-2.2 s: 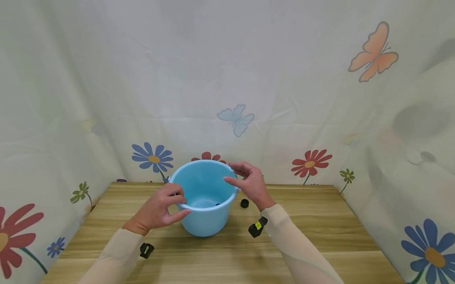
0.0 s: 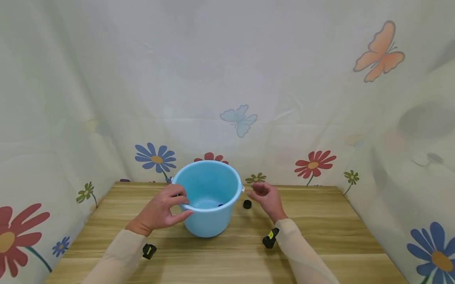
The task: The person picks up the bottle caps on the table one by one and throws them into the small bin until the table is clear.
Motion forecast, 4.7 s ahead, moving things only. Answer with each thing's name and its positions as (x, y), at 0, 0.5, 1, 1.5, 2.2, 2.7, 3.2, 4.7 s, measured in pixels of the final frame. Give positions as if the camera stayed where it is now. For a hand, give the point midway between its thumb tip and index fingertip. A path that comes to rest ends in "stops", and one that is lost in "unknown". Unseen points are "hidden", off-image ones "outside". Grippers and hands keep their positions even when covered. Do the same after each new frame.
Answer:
right hand: (245, 187) (245, 194) (244, 199) (242, 201) (242, 202) (242, 202) stops

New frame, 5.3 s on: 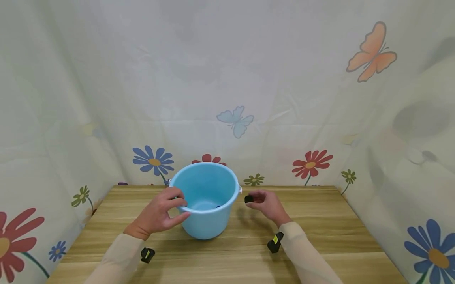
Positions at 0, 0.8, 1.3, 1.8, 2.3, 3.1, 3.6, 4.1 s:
black bottle cap: (249, 199) (250, 191) (248, 186) (246, 183) (242, 181) (233, 178) (227, 177) (223, 177)
right hand: (243, 198) (244, 191) (244, 184) (242, 182) (237, 180) (228, 177) (223, 176) (219, 176)

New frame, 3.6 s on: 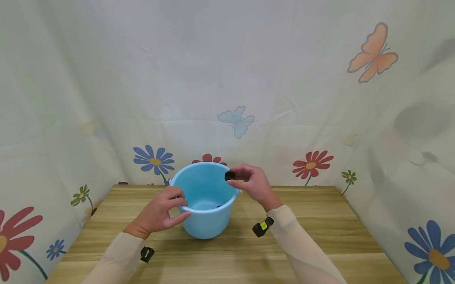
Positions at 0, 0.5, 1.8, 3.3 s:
black bottle cap: (230, 176) (226, 175) (218, 195) (218, 195)

